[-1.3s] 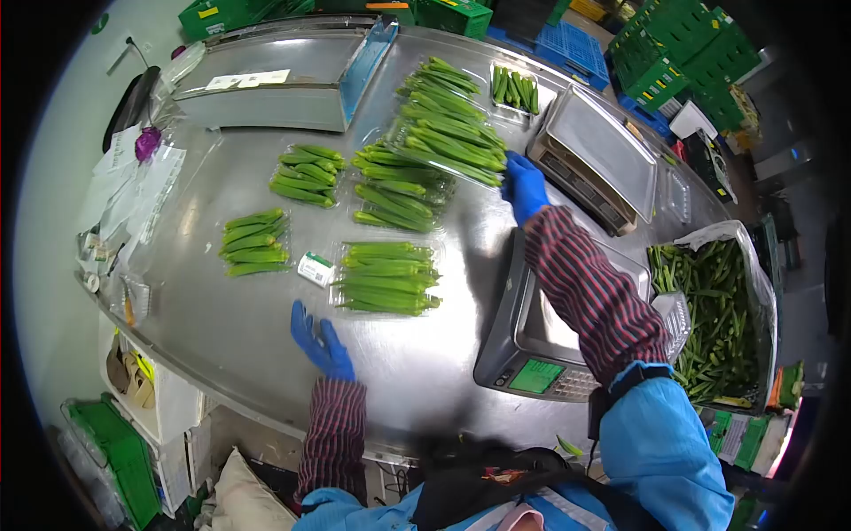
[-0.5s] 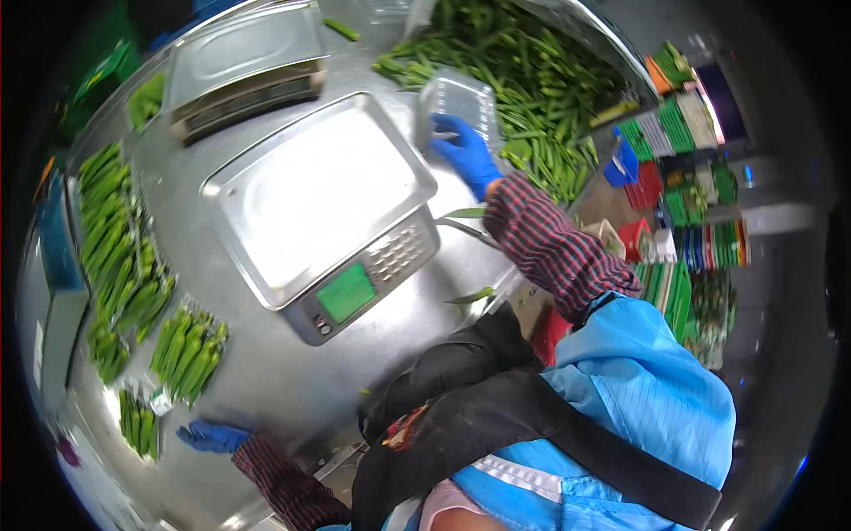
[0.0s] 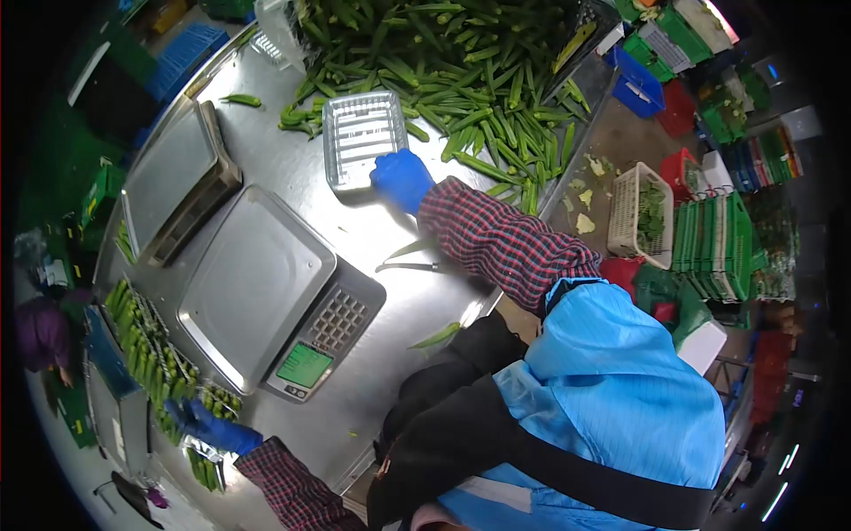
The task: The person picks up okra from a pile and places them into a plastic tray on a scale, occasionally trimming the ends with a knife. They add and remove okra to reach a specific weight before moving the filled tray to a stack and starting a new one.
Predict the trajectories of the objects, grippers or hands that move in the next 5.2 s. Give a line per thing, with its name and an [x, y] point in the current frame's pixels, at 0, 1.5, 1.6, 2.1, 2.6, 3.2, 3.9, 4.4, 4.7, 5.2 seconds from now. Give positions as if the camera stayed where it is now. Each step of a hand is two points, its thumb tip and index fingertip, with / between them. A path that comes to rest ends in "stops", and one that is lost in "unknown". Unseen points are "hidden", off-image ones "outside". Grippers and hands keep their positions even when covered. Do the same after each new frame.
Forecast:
stack of clear plastic trays: [364, 141] [367, 134] [365, 138] [329, 176] stops
bunch of okra: hidden hidden hidden [381, 125] [413, 177] [465, 222] [439, 225] [421, 226] [280, 258] [263, 281]
bunch of okra: hidden hidden hidden [335, 106] [335, 106] [335, 106] [339, 99] [333, 117] [369, 117] [265, 225]
left hand: [189, 402]/[168, 400] [412, 167]/[401, 129] [409, 176]/[394, 140] [393, 186]/[363, 156] [434, 156]/[430, 152] [479, 215]/[478, 198] [443, 212]/[447, 194] [424, 217]/[416, 195] [291, 275]/[261, 238] [269, 310]/[213, 263]
right hand: [380, 185]/[384, 181] [407, 104]/[402, 80] [401, 109]/[392, 79] [400, 127]/[387, 100] [429, 189]/[406, 135] [367, 83]/[356, 78] [366, 87]/[354, 79] [352, 119]/[340, 108] [382, 128]/[381, 119] [293, 243]/[265, 227]

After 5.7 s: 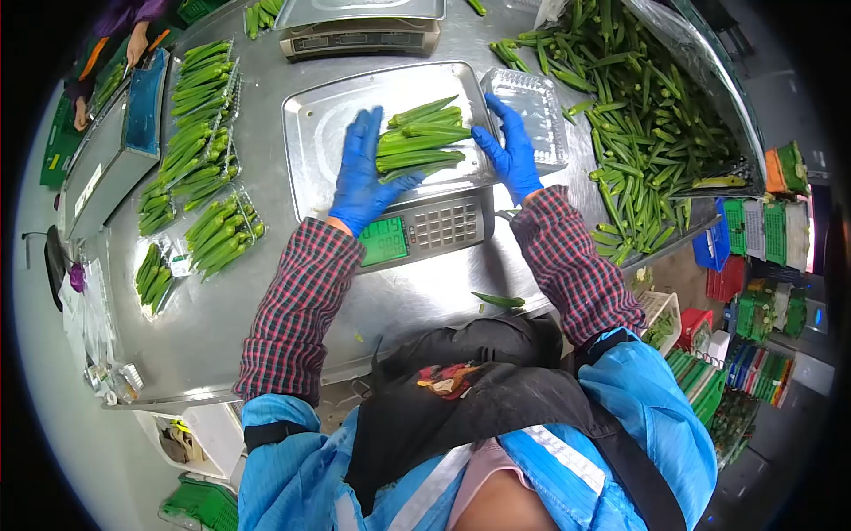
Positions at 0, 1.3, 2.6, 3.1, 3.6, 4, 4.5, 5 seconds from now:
okra pod: hidden hidden [488, 109] [441, 135] [446, 134] hidden hidden hidden
okra pod: hidden hidden hidden hidden hidden hidden [595, 184] [575, 206]
left hand: [423, 188]/[378, 114] [380, 180]/[367, 139] [417, 179]/[407, 150] [433, 174]/[401, 125] [439, 172]/[425, 113] [449, 172]/[445, 118] [410, 127]/[418, 115] [392, 130]/[412, 110]
right hand: [463, 142]/[480, 104] [491, 96]/[484, 99] [481, 95]/[467, 65] [455, 142]/[448, 126] [458, 110]/[451, 99] [438, 100]/[437, 101] [616, 189]/[610, 188] [620, 133]/[621, 118]

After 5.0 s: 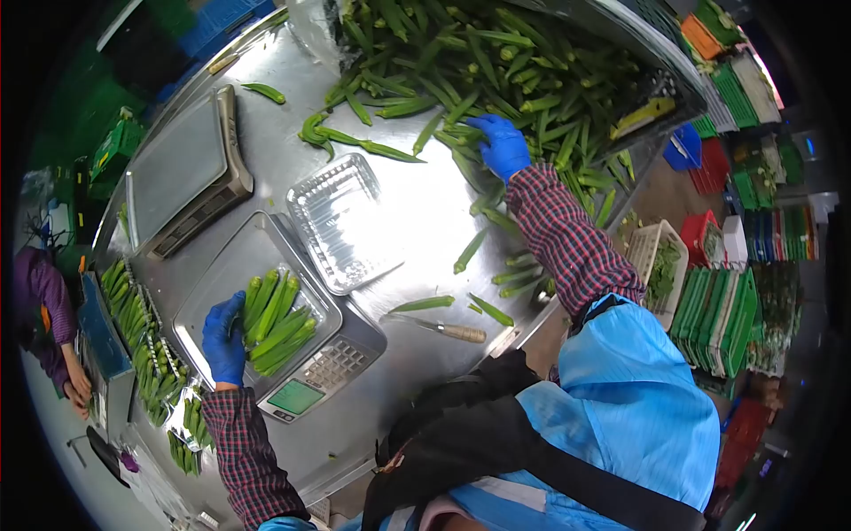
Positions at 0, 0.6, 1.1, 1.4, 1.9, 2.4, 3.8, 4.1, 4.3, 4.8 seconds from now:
okra pod: hidden hidden [392, 93] [326, 169] [267, 316] [268, 318] hidden hidden hidden hidden
okra pod: hidden hidden hidden hidden hidden hidden hidden [283, 326] [287, 323] [301, 307]
left hand: [239, 323]/[240, 299] [235, 321]/[232, 302] [227, 340]/[223, 322] [239, 337]/[224, 313] [249, 342]/[234, 323] [212, 387]/[202, 374] [266, 358]/[250, 340] [260, 347]/[250, 337] [259, 347]/[250, 338] [273, 363]/[246, 339]
right hand: [477, 143]/[469, 123] [427, 147]/[425, 137] [396, 110]/[397, 96] [339, 142]/[320, 149] [282, 306]/[282, 312] [304, 270]/[296, 259] [292, 309]/[282, 303] [306, 314]/[294, 309] [308, 308]/[298, 305] [333, 291]/[325, 285]

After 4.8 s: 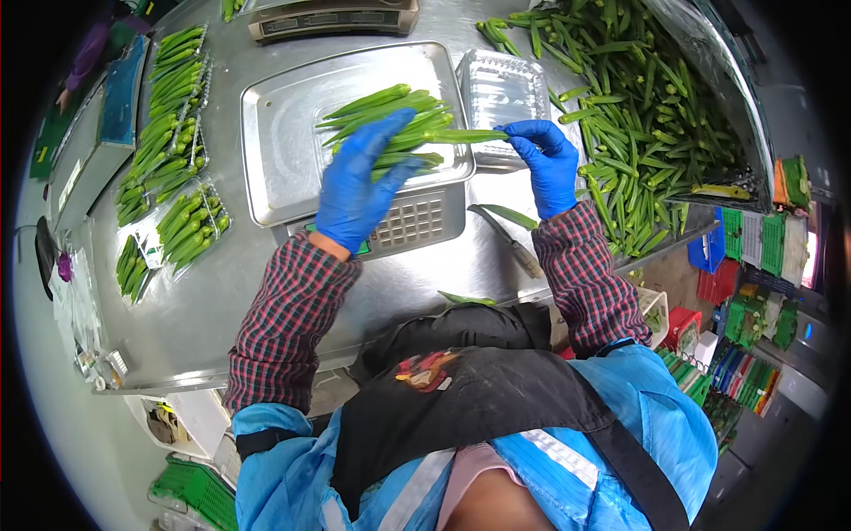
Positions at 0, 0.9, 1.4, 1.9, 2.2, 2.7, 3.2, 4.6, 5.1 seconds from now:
okra pod: [463, 135] [421, 164] [453, 172] [481, 173] [471, 172] [524, 124] [528, 164] [587, 200] [577, 213]
left hand: [414, 162]/[410, 117] [384, 160]/[413, 167] [417, 170]/[441, 172] [451, 181]/[469, 181] [432, 173]/[462, 175] [410, 285]/[423, 277] [384, 220]/[380, 189] [346, 167]/[351, 150] [537, 243]/[538, 223]
right hand: [511, 141]/[511, 130] [431, 171]/[422, 153] [443, 185]/[432, 169] [514, 149]/[465, 161] [465, 190]/[443, 161] [532, 136]/[504, 115] [530, 185]/[522, 167] [532, 206]/[533, 188] [573, 210]/[563, 202]

